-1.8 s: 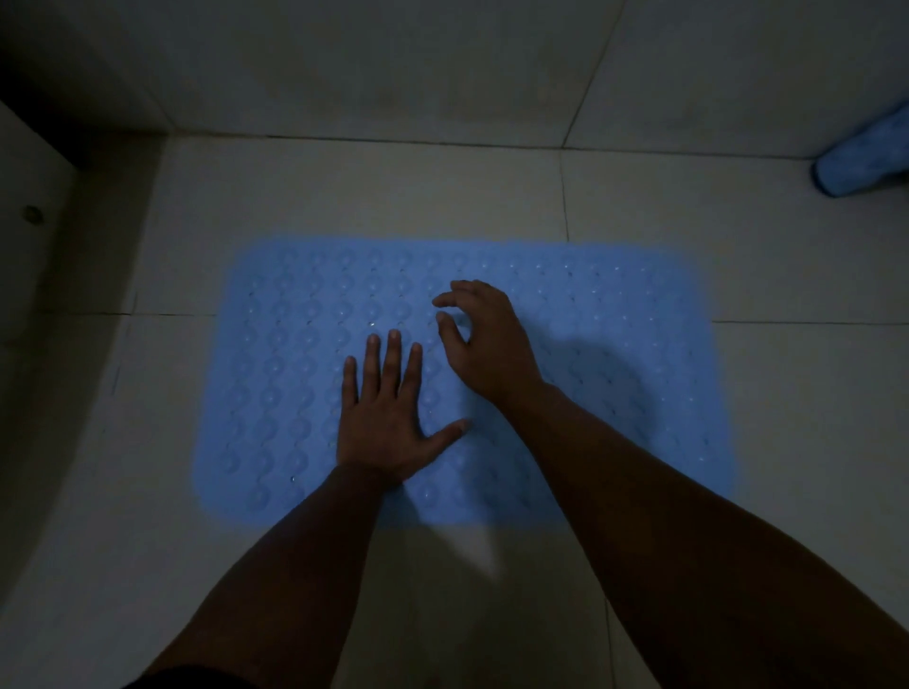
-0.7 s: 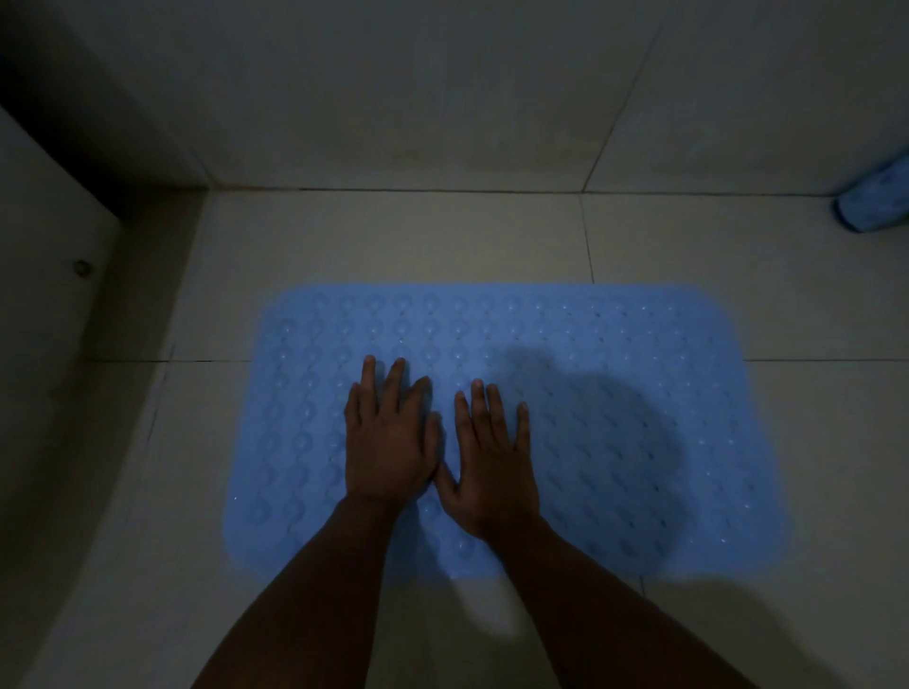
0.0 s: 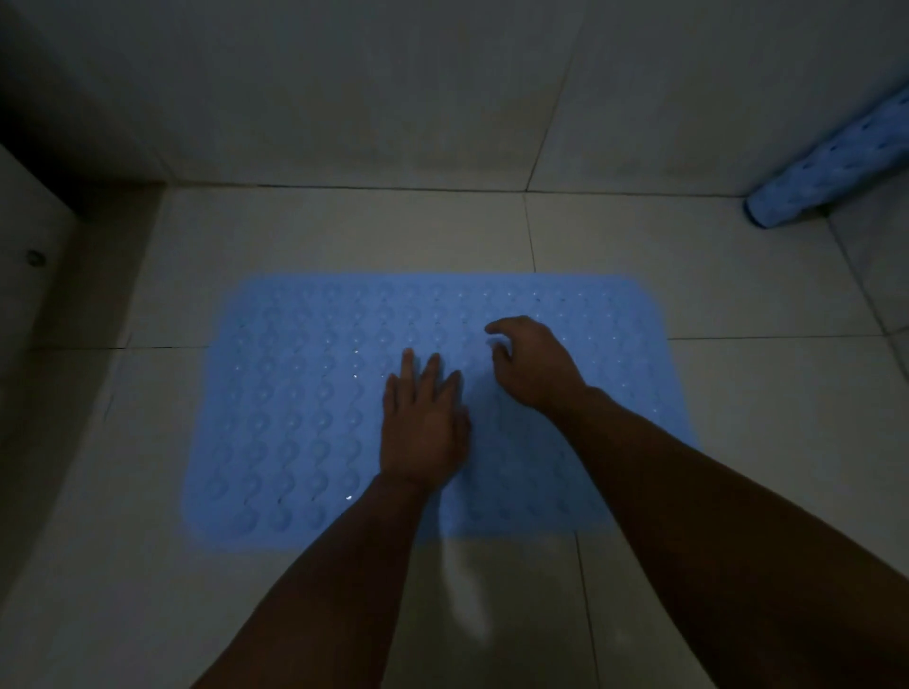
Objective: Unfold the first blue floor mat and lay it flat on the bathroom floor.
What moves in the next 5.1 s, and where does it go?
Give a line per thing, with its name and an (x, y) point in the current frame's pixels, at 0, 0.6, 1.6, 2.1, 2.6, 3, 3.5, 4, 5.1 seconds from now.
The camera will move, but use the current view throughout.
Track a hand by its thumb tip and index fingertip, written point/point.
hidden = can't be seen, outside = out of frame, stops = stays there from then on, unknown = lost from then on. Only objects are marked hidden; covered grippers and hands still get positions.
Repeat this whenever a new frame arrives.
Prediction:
left hand: (461, 410)/(451, 377) (532, 440)/(501, 378) (487, 393)/(482, 370) (478, 388)/(469, 365) (614, 430)/(601, 390) (648, 463)/(617, 398) (611, 406)/(603, 383) (588, 400)/(583, 371) (634, 480)/(597, 410)
right hand: (494, 344)/(490, 333) (522, 313)/(519, 315) (503, 424)/(529, 379) (500, 419)/(527, 375) (603, 327)/(607, 316) (627, 327)/(620, 329) (629, 400)/(640, 378) (603, 434)/(636, 392) (615, 360)/(613, 358)

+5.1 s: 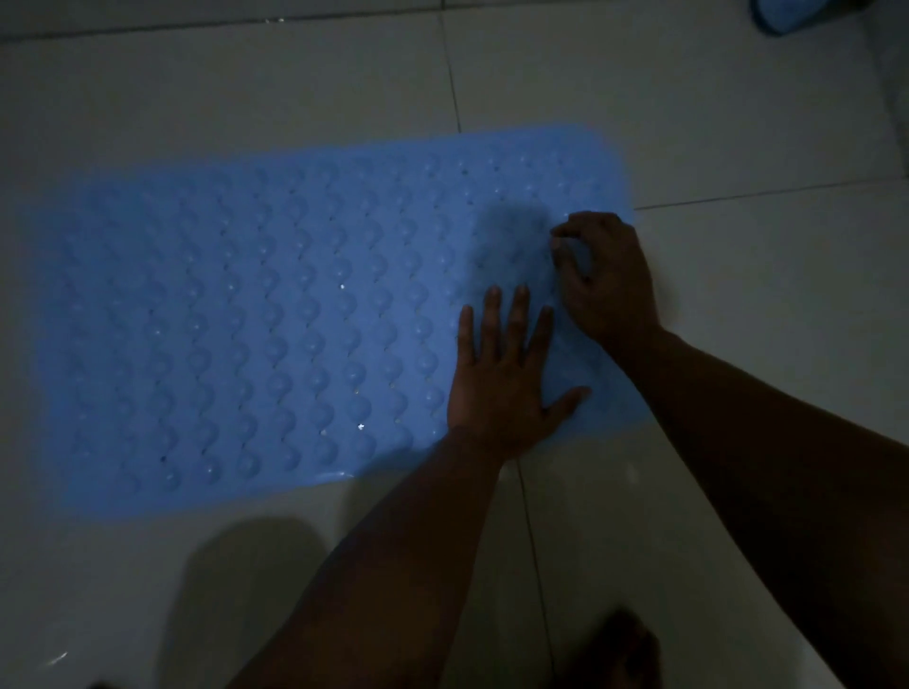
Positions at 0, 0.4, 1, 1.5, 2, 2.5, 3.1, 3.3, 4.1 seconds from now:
left hand: (582, 390)/(541, 310) (464, 342)/(463, 310) (287, 371)/(288, 329) (270, 365)/(274, 322) (328, 391)/(316, 339) (375, 401)/(333, 333) (204, 395)/(207, 359) (95, 401)/(81, 362) (44, 412)/(27, 377)
right hand: (560, 243)/(559, 240) (491, 223)/(494, 223) (330, 388)/(363, 330) (327, 389)/(363, 325) (286, 251)/(329, 256) (331, 253)/(348, 269) (214, 280)/(246, 295) (160, 400)/(188, 358) (130, 438)/(179, 369)

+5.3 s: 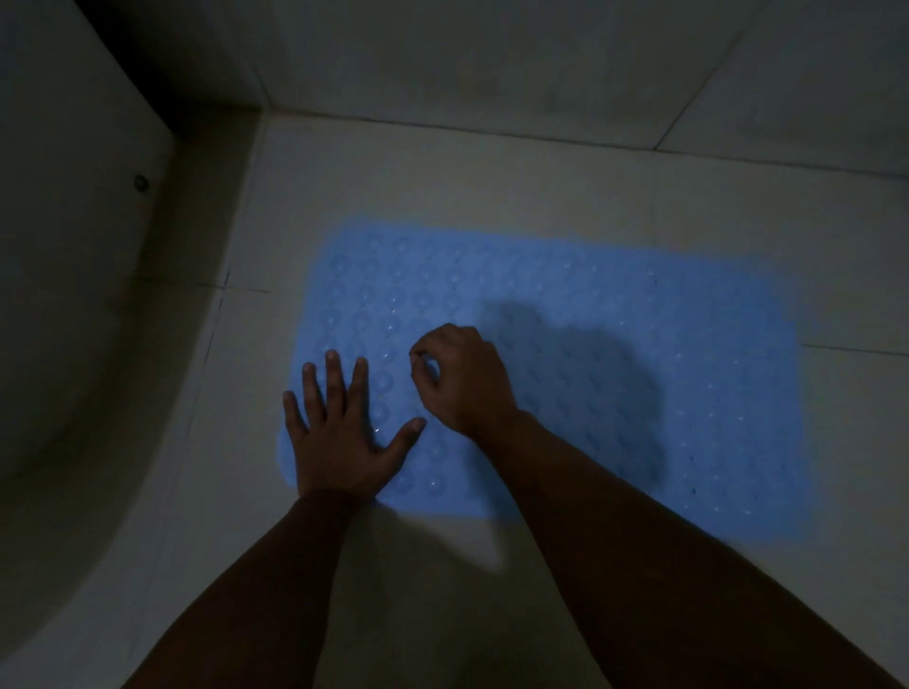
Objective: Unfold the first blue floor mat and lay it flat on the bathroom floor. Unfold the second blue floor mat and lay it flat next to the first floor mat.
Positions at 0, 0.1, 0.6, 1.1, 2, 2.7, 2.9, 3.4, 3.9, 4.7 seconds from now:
blue rubber bath mat: outside outside outside outside outside (596, 121) (531, 149) (480, 133) (478, 155) (418, 162)
left hand: (416, 422)/(358, 358) (415, 427)/(360, 361) (676, 253)/(659, 203) outside outside outside (587, 0)/outside (490, 41)/outside (524, 102)/(528, 57) (278, 53)/(279, 30)
right hand: (418, 360)/(418, 358) (440, 359)/(444, 353) (806, 231)/(817, 228) outside outside outside outside (665, 15)/outside (635, 71)/outside (612, 63)/(639, 51)

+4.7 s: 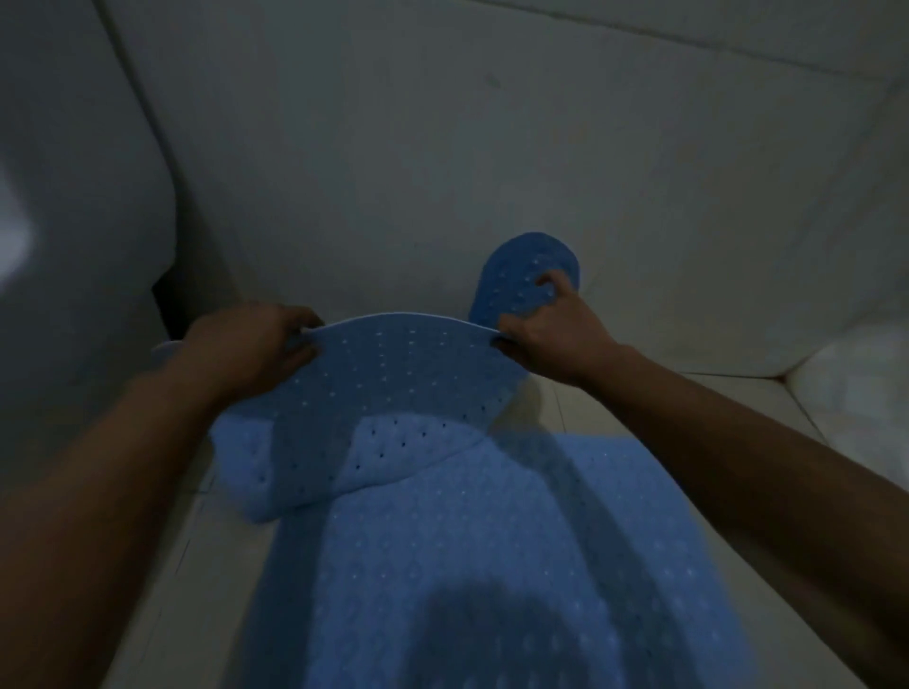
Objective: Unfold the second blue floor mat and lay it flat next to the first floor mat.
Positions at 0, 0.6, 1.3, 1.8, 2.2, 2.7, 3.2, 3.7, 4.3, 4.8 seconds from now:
blue rubber bath mat: (398, 398) (433, 419) (669, 635) outside outside outside outside outside outside outside
left hand: (318, 346)/(316, 332) (339, 434)/(352, 427) (455, 437)/(432, 416) outside outside outside outside outside outside outside
right hand: (505, 343)/(518, 338) (521, 448)/(532, 441) (754, 503)/(782, 509) outside outside outside outside outside outside outside

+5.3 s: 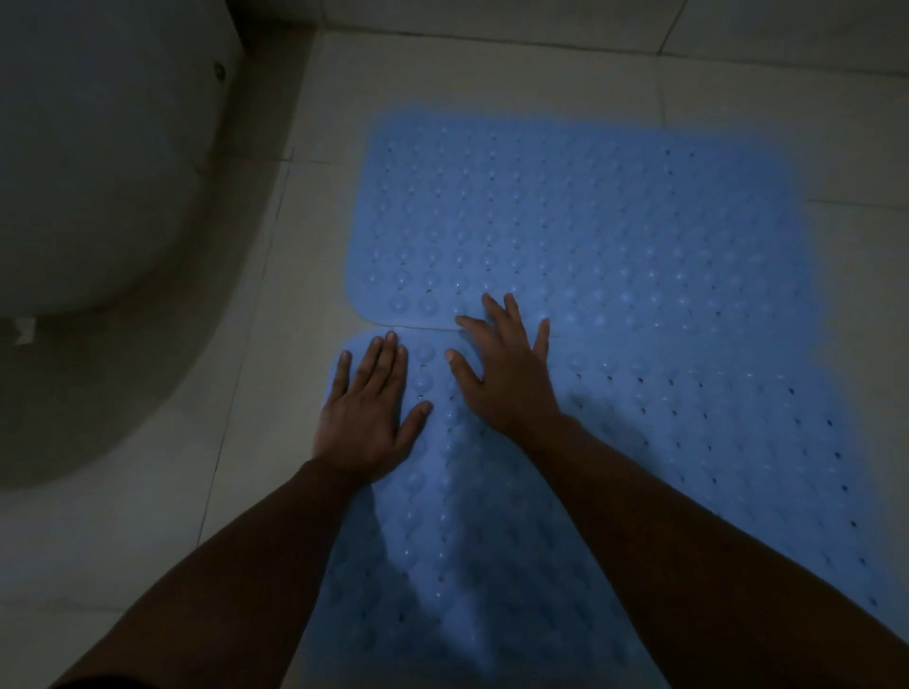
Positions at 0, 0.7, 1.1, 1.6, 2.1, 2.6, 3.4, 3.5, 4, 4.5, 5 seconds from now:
left hand: (425, 404)/(399, 348) (372, 376)/(362, 340) (379, 359)/(366, 323) (451, 365)/(434, 321) (556, 418)/(519, 361) (561, 413)/(523, 357) (533, 389)/(522, 347) (529, 388)/(513, 348) (616, 390)/(588, 342) (691, 421)/(650, 365) (686, 408)/(655, 369)
right hand: (455, 352)/(463, 319) (409, 399)/(442, 349) (399, 404)/(441, 347) (513, 327)/(525, 289) (571, 369)/(576, 342) (569, 348)/(572, 323) (550, 405)/(582, 356) (547, 406)/(577, 358) (694, 355)/(691, 333) (710, 319)/(697, 317) (739, 363)/(720, 358)

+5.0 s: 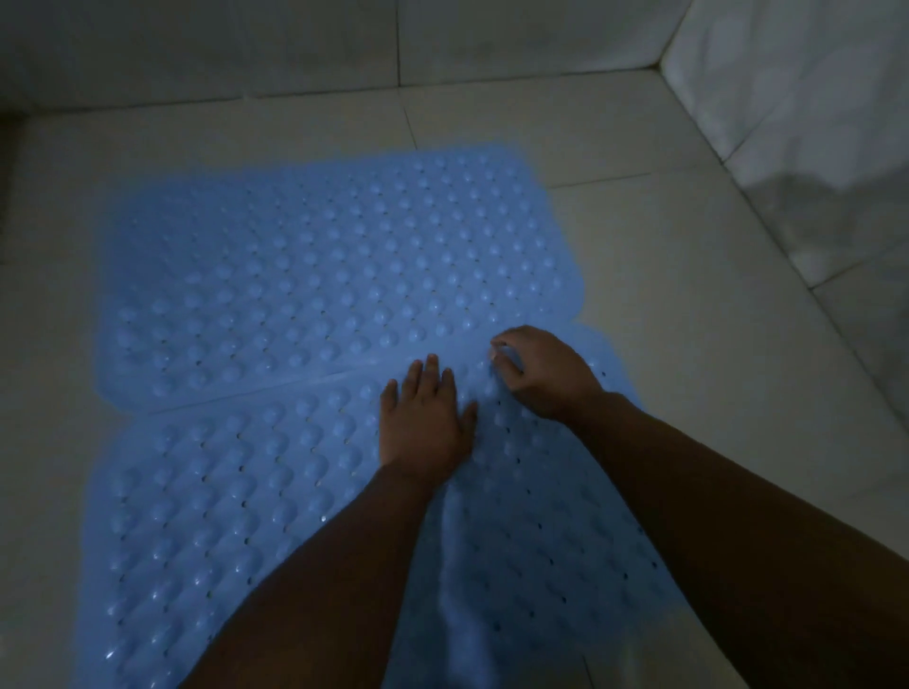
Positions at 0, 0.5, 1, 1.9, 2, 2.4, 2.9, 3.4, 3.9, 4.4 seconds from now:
left hand: (470, 401)/(445, 371) (442, 378)/(425, 357) (429, 366)/(407, 347) (574, 389)/(536, 343) (573, 385)/(537, 342) (553, 357)/(529, 325) (528, 363)/(521, 333) (503, 368)/(494, 337) (594, 415)/(564, 376) (610, 436)/(564, 374)
right hand: (494, 347)/(494, 345) (457, 402)/(475, 357) (456, 398)/(468, 355) (592, 311)/(585, 314) (591, 308)/(583, 313) (573, 352)/(579, 324) (545, 387)/(570, 341) (547, 379)/(566, 335) (583, 316)/(581, 301) (586, 311)/(581, 314)

